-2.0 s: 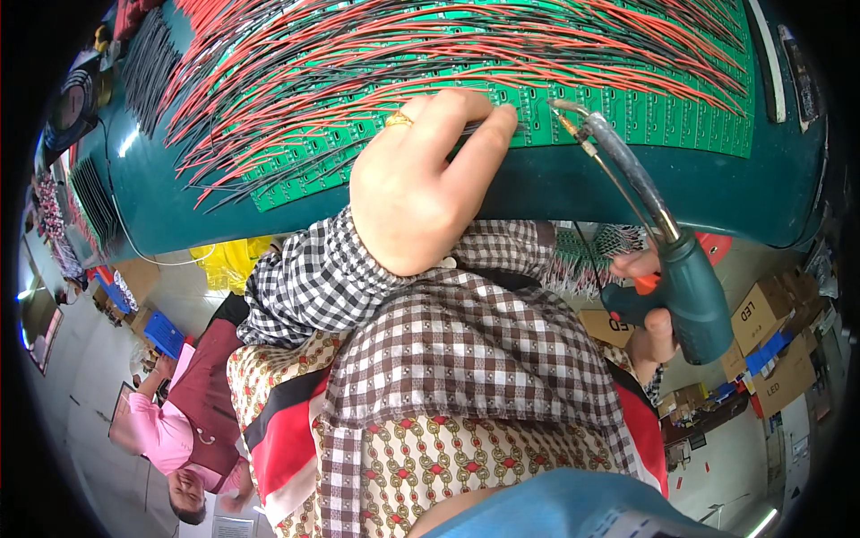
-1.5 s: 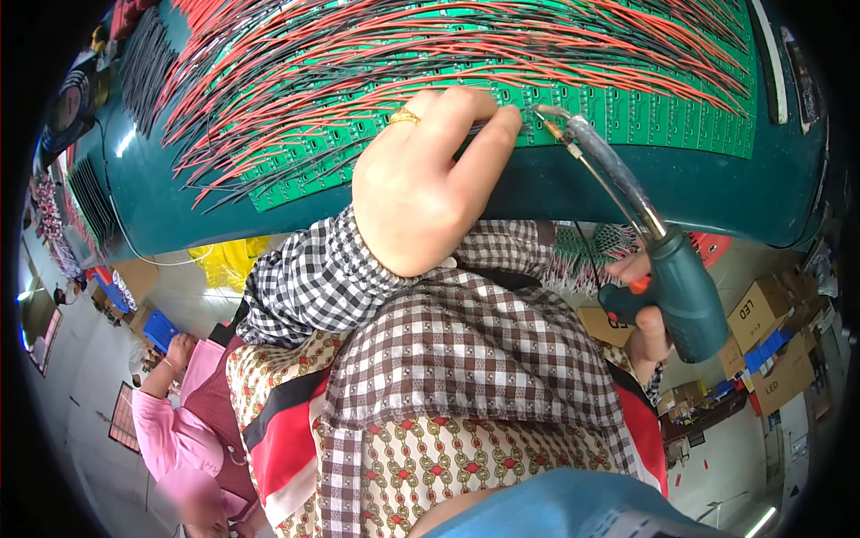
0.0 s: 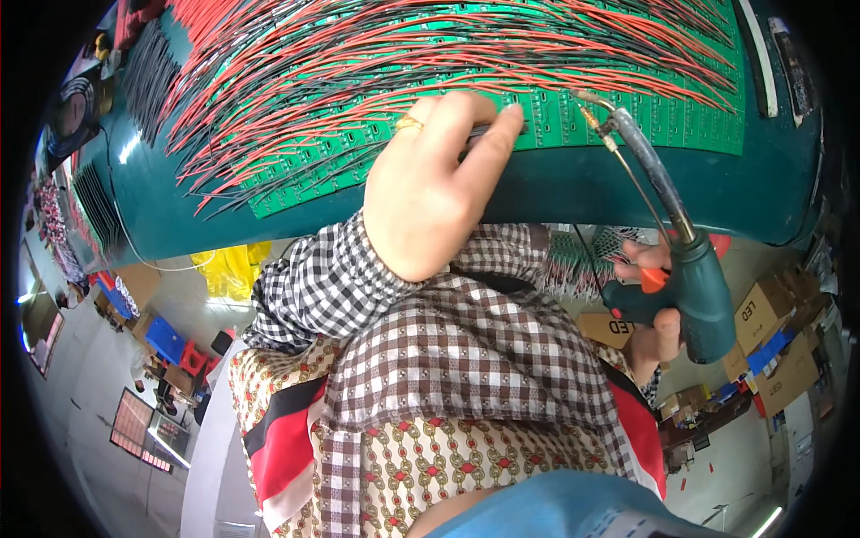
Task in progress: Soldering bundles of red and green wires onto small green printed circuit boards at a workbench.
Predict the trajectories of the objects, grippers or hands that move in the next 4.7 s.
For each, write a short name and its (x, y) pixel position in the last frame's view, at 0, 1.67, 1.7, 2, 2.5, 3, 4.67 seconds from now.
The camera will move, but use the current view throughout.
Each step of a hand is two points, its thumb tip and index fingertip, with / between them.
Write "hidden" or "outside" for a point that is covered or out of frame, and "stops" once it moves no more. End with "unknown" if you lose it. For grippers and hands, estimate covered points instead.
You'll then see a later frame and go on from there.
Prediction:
teal soldering gun with orange trigger: (691, 262) (674, 259) (674, 259) (669, 259) (670, 261) (667, 260) (676, 261)
right hand: (670, 322)/(658, 237) (647, 318)/(642, 235) (645, 319)/(640, 236) (642, 321)/(628, 257) (642, 319)/(627, 257) (642, 315)/(626, 250) (649, 318)/(635, 244)

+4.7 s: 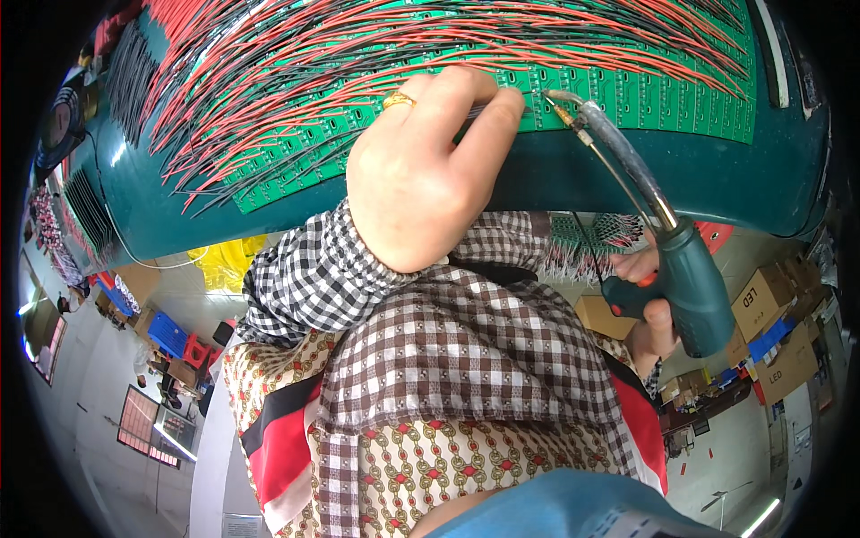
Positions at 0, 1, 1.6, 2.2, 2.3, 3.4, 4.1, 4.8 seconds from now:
teal soldering gun with orange trigger: (684, 254) (689, 256) (710, 255) (707, 259) (705, 258) (682, 255) (700, 259) (794, 151)
small bunch of black wires: hidden hidden (461, 113) (480, 110) (486, 113) (492, 119) (491, 118) hidden
right hand: (656, 314)/(642, 234) (657, 316)/(645, 232) (688, 323)/(672, 225) (681, 319)/(666, 233) (678, 318)/(662, 235) (643, 323)/(649, 248) (671, 315)/(660, 225) (803, 200)/(772, 110)

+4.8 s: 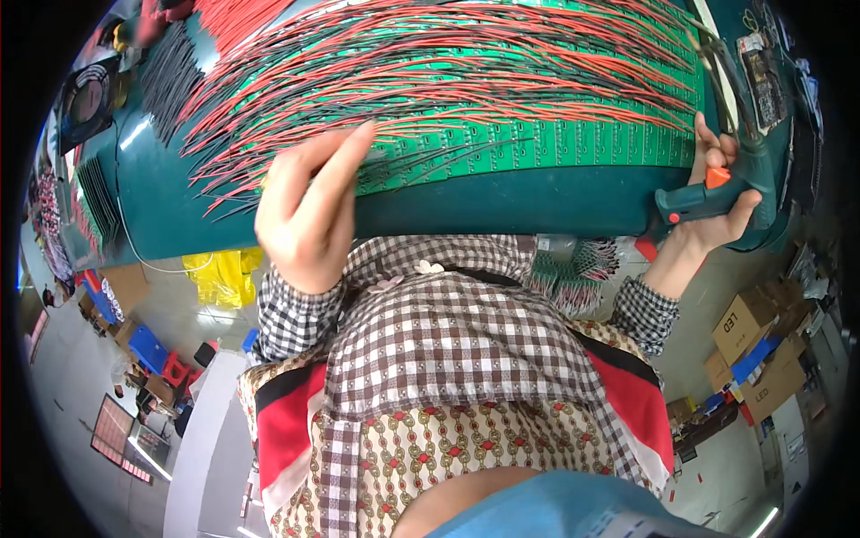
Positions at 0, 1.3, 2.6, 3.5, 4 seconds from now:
teal soldering gun with orange trigger: (750, 168) (760, 192) (741, 248) (679, 264) (657, 264)
small bunch of black wires: hidden hidden (464, 154) (482, 161) (481, 161)
left hand: (339, 170)/(359, 131) (354, 229)/(351, 225) (471, 156)/(505, 133) (491, 176)/(514, 150) (491, 172)/(514, 147)
right hand: (759, 209)/(728, 137) (771, 222)/(746, 165) (738, 306)/(714, 221) (661, 321)/(646, 247) (634, 318)/(622, 270)

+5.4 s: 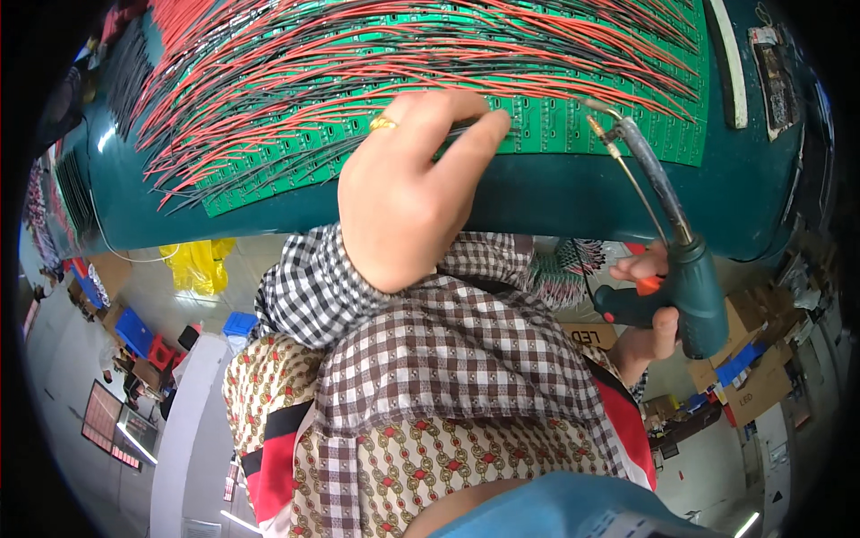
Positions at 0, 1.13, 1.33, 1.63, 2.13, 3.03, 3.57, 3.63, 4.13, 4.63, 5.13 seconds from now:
teal soldering gun with orange trigger: (689, 266) (663, 271) (661, 272) (660, 269) (658, 269) (695, 272) (695, 272) (692, 273) (675, 277) stops
small bunch of black wires: (456, 132) (471, 140) (471, 140) (473, 140) (473, 139) (475, 135) (496, 151) stops
left hand: (469, 142)/(502, 118) (493, 148)/(516, 128) (491, 147)/(517, 128) (493, 149)/(516, 129) (492, 149)/(515, 128) (485, 146)/(524, 121) (512, 157)/(541, 134) (512, 158)/(539, 134) (503, 151)/(539, 131) unknown
right hand: (663, 323)/(655, 238) (639, 323)/(640, 237) (640, 318)/(639, 238) (636, 317)/(637, 237) (632, 318)/(633, 240) (678, 326)/(663, 244) (674, 324)/(661, 243) (673, 327)/(660, 245) (652, 330)/(648, 249) (643, 322)/(646, 243) (646, 322)/(640, 253)

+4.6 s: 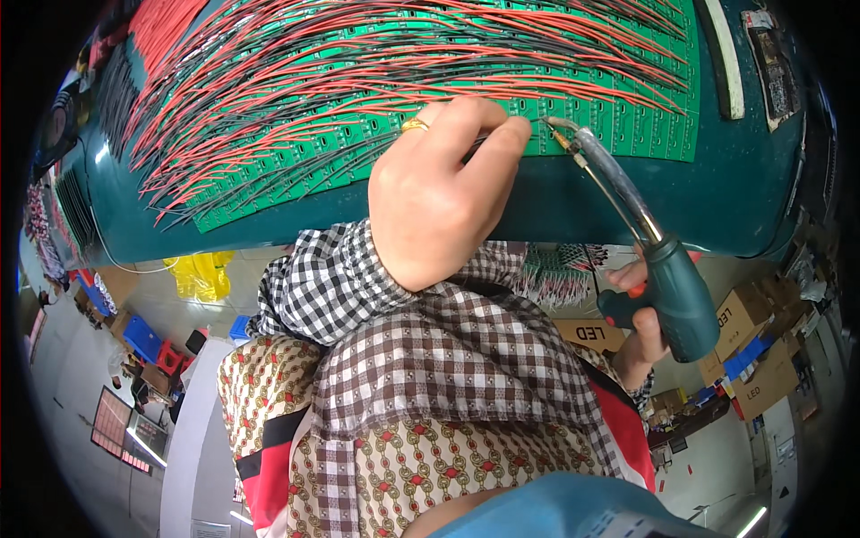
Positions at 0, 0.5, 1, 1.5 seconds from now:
teal soldering gun with orange trigger: (669, 268) (671, 272) (697, 272) (692, 280)
small bunch of black wires: (475, 142) (477, 142) (471, 144) (494, 143)
right hand: (641, 323)/(645, 237) (644, 323)/(638, 249) (673, 327)/(667, 242) (666, 331)/(665, 251)

